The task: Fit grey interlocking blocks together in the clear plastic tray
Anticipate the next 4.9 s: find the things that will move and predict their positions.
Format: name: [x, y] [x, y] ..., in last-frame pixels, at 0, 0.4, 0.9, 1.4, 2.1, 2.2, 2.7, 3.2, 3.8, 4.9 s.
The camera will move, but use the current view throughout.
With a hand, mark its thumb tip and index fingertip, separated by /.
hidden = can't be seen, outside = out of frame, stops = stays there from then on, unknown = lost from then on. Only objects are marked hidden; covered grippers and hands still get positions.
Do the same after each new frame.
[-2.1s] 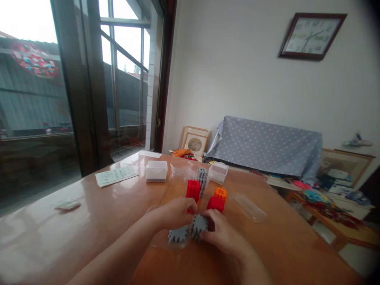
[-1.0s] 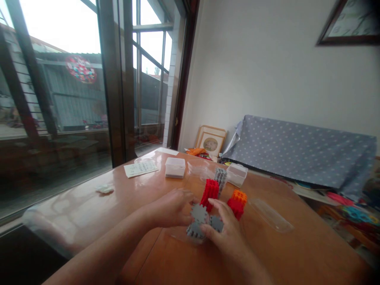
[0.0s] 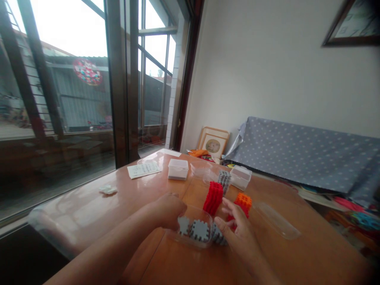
clear plastic tray: [191, 230] [191, 230] [191, 230] [191, 230] [191, 230] [191, 230] [191, 230] [191, 230] [190, 228] [221, 236]
grey interlocking block: [217, 229] [217, 229] [222, 226] [217, 220] [181, 218] [180, 219] [179, 223] [218, 233] stops
grey interlocking block: hidden hidden hidden hidden hidden hidden hidden [219, 227] [219, 228] [259, 236]
stack of grey interlocking blocks: [217, 235] [217, 235] [217, 235] [217, 235] [217, 235] [217, 235] [217, 235] [217, 235] [218, 233] [260, 240]
left hand: [176, 229]/[181, 220] [181, 212]/[187, 214] [187, 206]/[191, 208] [184, 187]/[184, 192] [182, 187]/[185, 197] [183, 188]/[185, 197] [183, 189]/[184, 198] [184, 207]/[185, 204] [185, 207]/[187, 204] [218, 215]/[218, 214]
right hand: [220, 218]/[223, 200] [225, 224]/[223, 211] [227, 238]/[220, 218] [220, 230]/[218, 216] [184, 227]/[187, 217] [184, 227]/[186, 217] [181, 230]/[184, 220] [222, 210]/[221, 215] [216, 244]/[212, 214] [255, 245]/[254, 220]

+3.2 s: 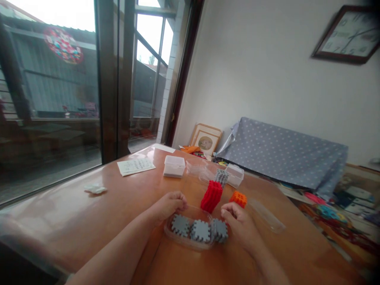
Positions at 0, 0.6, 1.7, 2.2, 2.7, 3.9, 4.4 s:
clear plastic tray: [191, 228] [188, 228] [218, 234] [221, 236] stops
grey interlocking block: [220, 227] [220, 228] [254, 233] [255, 230] [257, 232] [256, 228] [219, 230]
stack of grey interlocking blocks: [220, 233] [220, 232] [257, 237] [258, 235] stops
left hand: [184, 207]/[185, 204] [186, 208]/[187, 204] [218, 215]/[217, 213] [218, 209]/[214, 214] [215, 210]/[210, 217] [214, 214]/[210, 220] [214, 215]/[211, 221]
right hand: [223, 210]/[222, 214] [216, 243]/[211, 213] [250, 241]/[249, 217] [249, 238]/[250, 212] [262, 241]/[261, 223] [259, 238]/[255, 222] [225, 245]/[223, 230]

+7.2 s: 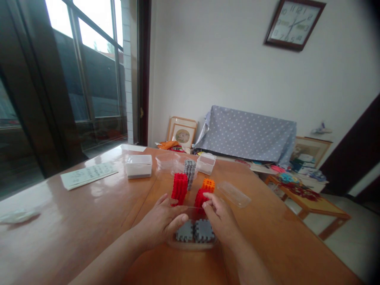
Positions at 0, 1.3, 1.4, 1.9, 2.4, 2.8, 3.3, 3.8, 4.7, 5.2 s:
grey interlocking block: hidden [222, 214] [223, 213] [195, 217] [183, 227] [183, 229] [187, 230] [186, 229] stops
left hand: [188, 219]/[197, 215] [181, 204]/[177, 213] [181, 204]/[178, 213] [179, 205]/[180, 211] [177, 207]/[180, 212] [176, 212]/[182, 216] [180, 230]/[177, 244] [182, 234]/[181, 245] [184, 216]/[185, 217] [184, 214]/[185, 217]
right hand: [206, 204]/[203, 196] [223, 221]/[225, 215] [225, 218]/[225, 212] [198, 229]/[196, 212] [186, 244]/[188, 226] [195, 225]/[195, 216] [211, 209]/[209, 205] [215, 206]/[212, 202] [223, 223]/[222, 215] unknown

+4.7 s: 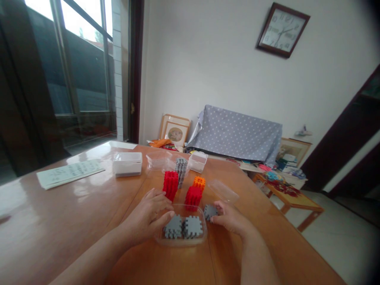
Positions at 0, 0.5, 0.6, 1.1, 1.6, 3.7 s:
grey interlocking block: [210, 211] [210, 210] [210, 210] [177, 218] [166, 227] [171, 221]
left hand: [173, 213]/[174, 215] [173, 211]/[174, 215] [173, 211]/[175, 215] [166, 206]/[169, 213] [165, 210]/[170, 215] [169, 199]/[169, 214]

